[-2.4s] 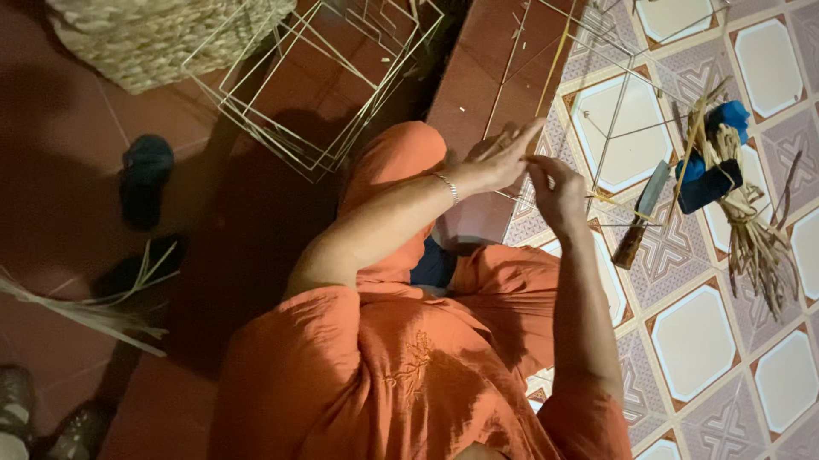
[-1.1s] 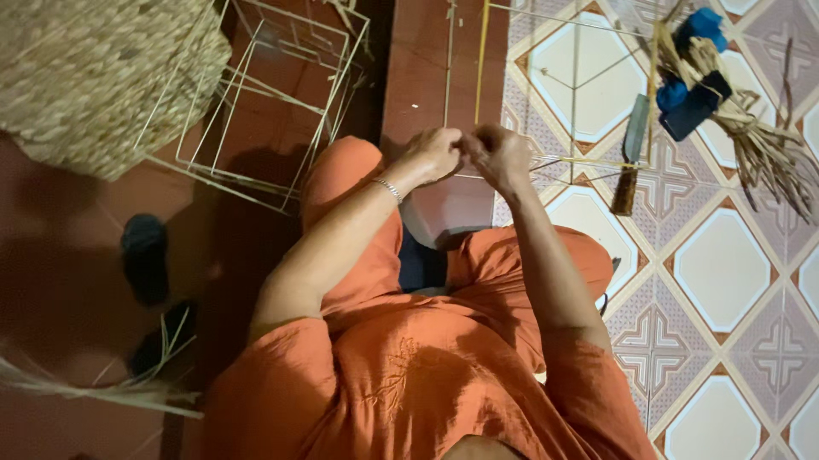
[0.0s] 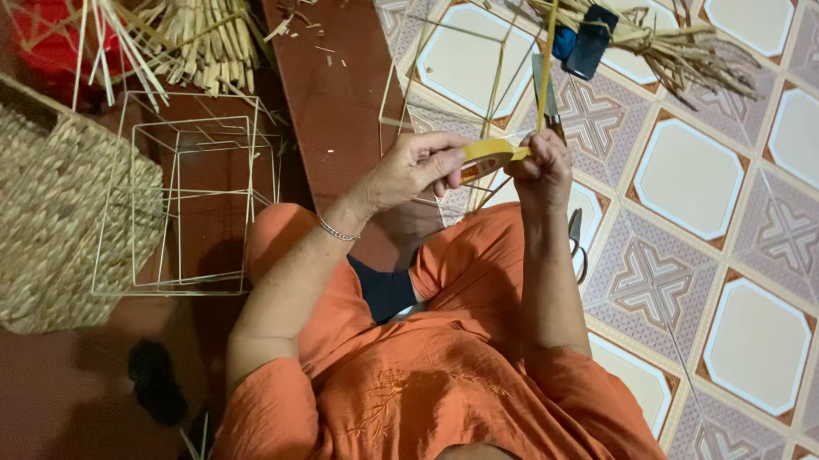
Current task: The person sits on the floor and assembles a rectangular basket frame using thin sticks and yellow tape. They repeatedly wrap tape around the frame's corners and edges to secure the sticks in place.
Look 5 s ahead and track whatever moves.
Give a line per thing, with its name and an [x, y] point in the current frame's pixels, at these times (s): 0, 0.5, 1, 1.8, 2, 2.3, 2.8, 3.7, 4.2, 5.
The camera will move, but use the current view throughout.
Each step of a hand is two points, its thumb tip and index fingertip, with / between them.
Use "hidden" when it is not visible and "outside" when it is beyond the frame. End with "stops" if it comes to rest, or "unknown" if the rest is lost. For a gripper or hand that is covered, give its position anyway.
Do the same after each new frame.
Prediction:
rectangular wire basket frame with yellow taped edges: [471, 96] [468, 104] [465, 109] [465, 114] [466, 112] [467, 107] [465, 105] [440, 79] [439, 77] [431, 77]
roll of yellow tape: [476, 160] [474, 155] [384, 134] [311, 134] [307, 118] [311, 124] [309, 130] [432, 200] [441, 200] [433, 202]
left hand: [459, 157]/[477, 151] [463, 148]/[471, 146] [389, 109]/[388, 113] [383, 136]/[353, 124] [390, 129]/[385, 118] [396, 143]/[379, 133] [389, 115]/[392, 116] [445, 167]/[434, 170] [455, 158]/[450, 145] [444, 160]/[433, 168]
right hand: [541, 137]/[535, 144] [534, 149]/[529, 153] [535, 151]/[533, 147] [533, 152]/[537, 146] [532, 151]/[551, 144] [520, 144]/[531, 145] [511, 149]/[527, 149] [547, 113]/[529, 120] [490, 127]/[478, 131] [536, 98]/[526, 101]

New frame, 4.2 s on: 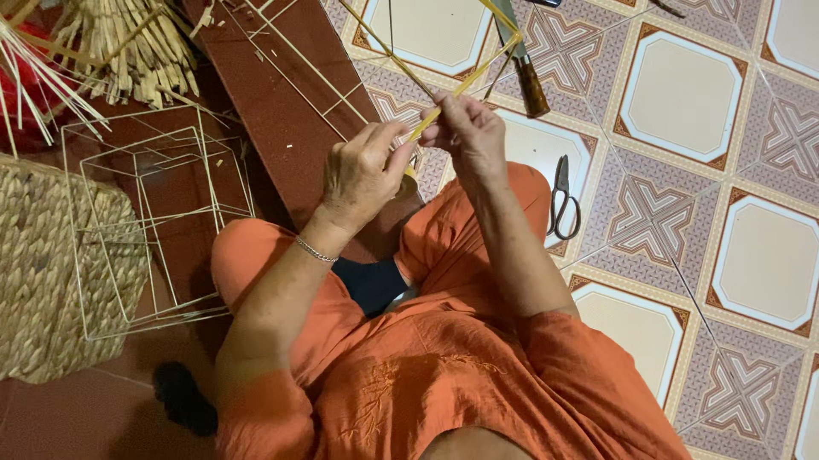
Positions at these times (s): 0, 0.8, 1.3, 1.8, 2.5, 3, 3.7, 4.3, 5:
rectangular wire basket frame with yellow taped edges: [377, 51] [373, 51] [387, 51] [376, 58] [382, 76] [383, 72] [378, 64] [394, 64] [391, 61]
roll of yellow tape: [404, 189] [402, 190] [396, 161] [389, 189] [371, 203] [374, 203] [368, 214] [380, 220] [371, 216]
left hand: [411, 141]/[403, 127] [404, 142]/[394, 153] [422, 164]/[393, 107] [369, 227]/[385, 211] [367, 198]/[378, 216] [368, 201]/[374, 221] [361, 206]/[375, 219] [353, 203]/[367, 226] [361, 203]/[378, 221]
right hand: [448, 95]/[438, 101] [496, 50]/[488, 55] [425, 116]/[424, 127] [423, 121]/[412, 134] [455, 95]/[449, 118] [373, 138]/[380, 127] [372, 137]/[390, 131] [380, 135]/[393, 134] [389, 118]/[395, 127]

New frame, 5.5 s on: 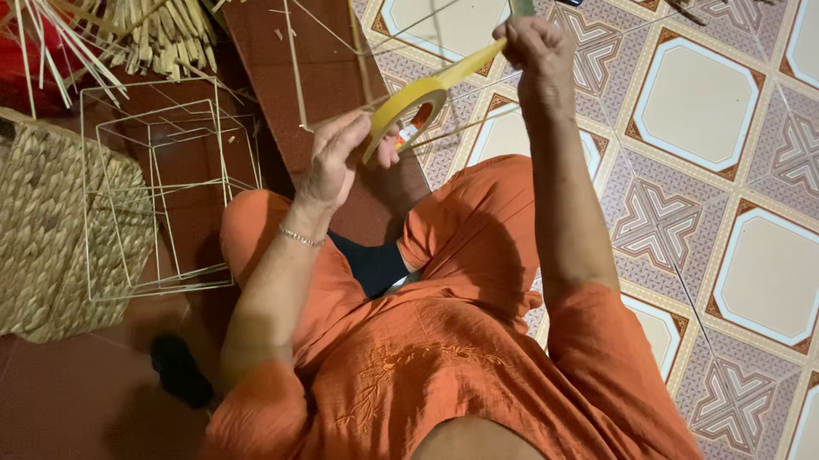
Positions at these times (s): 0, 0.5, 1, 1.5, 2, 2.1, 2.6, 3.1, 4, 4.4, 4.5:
rectangular wire basket frame with yellow taped edges: [403, 51] [419, 64] [427, 80] [422, 84] [423, 84] [423, 85] [421, 83] [414, 82] [393, 75] stops
roll of yellow tape: [406, 120] [430, 126] [397, 129] [308, 141] [283, 140] [278, 139] [255, 138] [257, 140] [290, 191] [362, 192] [368, 191]
left hand: [360, 118]/[391, 132] [416, 104]/[421, 123] [394, 104]/[390, 123] [323, 126]/[308, 131] [335, 131]/[293, 135] [337, 130]/[292, 130] [332, 126]/[312, 102] [338, 132]/[327, 130] [363, 166]/[360, 164] [373, 165]/[368, 165] [374, 163]/[374, 160]
right hand: [513, 24]/[505, 38] [540, 95]/[518, 104] [525, 115]/[517, 118] [534, 112]/[528, 116] [533, 111]/[527, 114] [533, 112]/[528, 116] [532, 106]/[533, 107] [462, 120]/[467, 117] [526, 66]/[522, 59] [462, 111]/[456, 116] [462, 104]/[454, 109]

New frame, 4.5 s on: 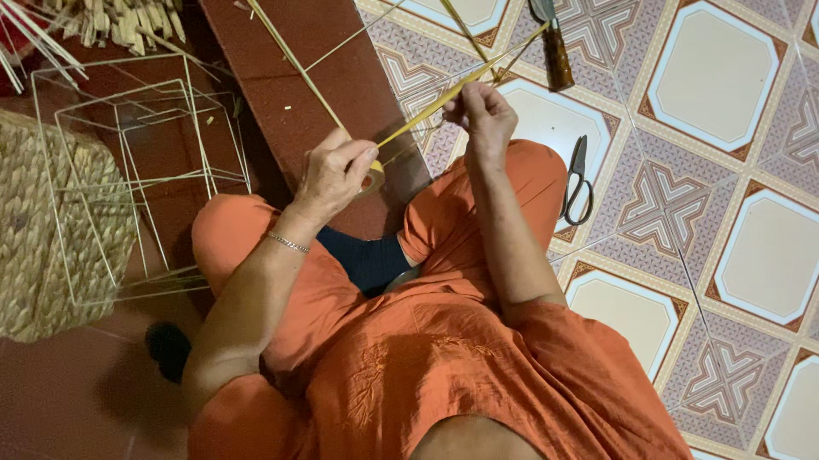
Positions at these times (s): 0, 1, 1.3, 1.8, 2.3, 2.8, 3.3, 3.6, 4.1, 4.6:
rectangular wire basket frame with yellow taped edges: [394, 51] [387, 41] [387, 35] [394, 34] [388, 19] [413, 31] [393, 51] [389, 56] [394, 43] [407, 40]
roll of yellow tape: [367, 179] [390, 176] hidden hidden hidden [422, 148] [415, 152] [414, 132] [414, 132] [397, 119]
left hand: [374, 148]/[373, 145] [397, 144]/[388, 148] [397, 147]/[386, 151] [404, 140]/[390, 148] [413, 143]/[403, 136] [413, 176]/[405, 160] [432, 204]/[429, 181] [440, 177]/[423, 172] [439, 133]/[437, 130] [425, 113]/[417, 125]
right hand: [469, 82]/[460, 87] [459, 85]/[456, 90] [487, 54]/[481, 66] [468, 76]/[471, 91] [440, 119]/[442, 114] [467, 93]/[452, 104] [475, 90]/[466, 102] [504, 87]/[492, 100] [555, 99]/[543, 91] [563, 108]/[560, 111]

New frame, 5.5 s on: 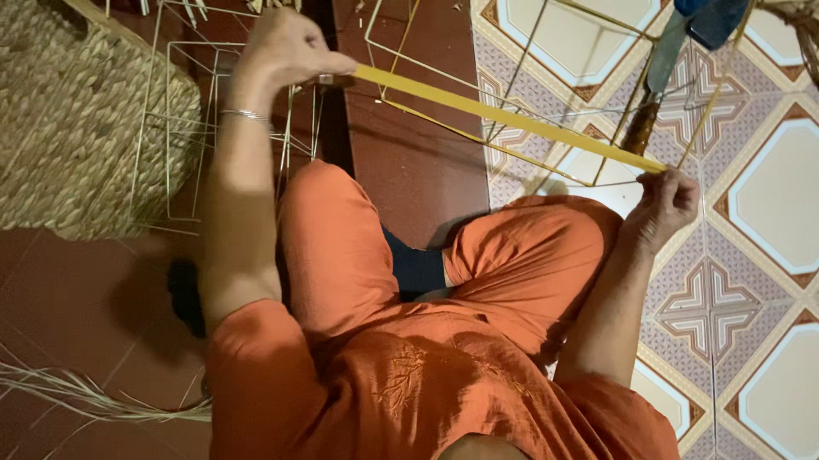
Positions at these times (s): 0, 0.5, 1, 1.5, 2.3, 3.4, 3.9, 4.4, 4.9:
rectangular wire basket frame with yellow taped edges: [537, 77] [546, 72] [527, 77] [487, 70] [490, 56] [499, 54] [487, 55] [486, 60] [483, 64]
roll of yellow tape: [320, 74] [327, 80] [334, 85] [355, 161] hidden [395, 173] stops
left hand: [345, 65]/[317, 68] [365, 42]/[330, 28] [365, 59]/[362, 54] [371, 158]/[358, 160] [395, 156]/[390, 159] [402, 165]/[394, 167] stops
right hand: [673, 173]/[668, 182] [673, 173]/[665, 182] [669, 165]/[667, 171] [685, 86]/[683, 101] [601, 96]/[598, 90] [645, 79]/[638, 83] [670, 70]/[662, 70] [630, 80]/[608, 83] [581, 101]/[574, 109]

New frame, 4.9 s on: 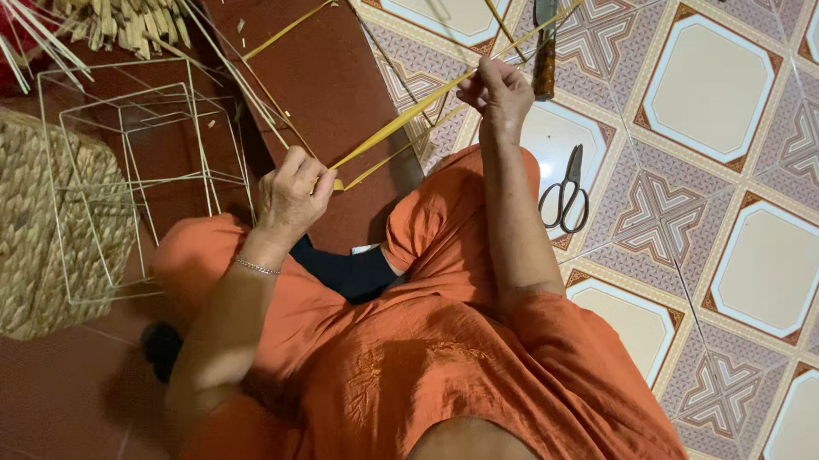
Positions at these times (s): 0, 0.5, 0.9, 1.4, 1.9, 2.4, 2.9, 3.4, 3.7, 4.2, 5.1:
rectangular wire basket frame with yellow taped edges: [377, 51] [376, 48] [374, 48] [375, 53] [388, 44] [393, 26] [397, 3] [402, 6] outside [393, 6] [382, 24]
roll of yellow tape: [328, 185] [331, 186] [331, 186] [332, 183] [339, 182] [339, 180] [342, 178] [347, 177] [348, 181] [346, 180] [332, 190]
knife with brown handle: [545, 38] [545, 38] [545, 38] [545, 38] [545, 38] [559, 27] [561, 10] outside outside outside [710, 118]
blue cloth item: hidden hidden hidden hidden hidden hidden outside outside outside outside [807, 73]
left hand: [333, 171]/[321, 177] [335, 171]/[323, 177] [335, 169]/[323, 176] [337, 169]/[324, 175] [340, 166]/[329, 171] [339, 166]/[330, 171] [341, 169]/[331, 171] [339, 170]/[333, 172] [340, 177]/[333, 176] [338, 173]/[333, 171] [318, 187]/[322, 182]
right hand: [487, 60]/[484, 69] [475, 66]/[473, 58] [444, 89]/[455, 91] [432, 89]/[424, 96] [438, 91]/[424, 103] [552, 80]/[554, 86] [546, 68]/[568, 66] outside outside [630, 52]/[642, 30] [678, 164]/[702, 150]

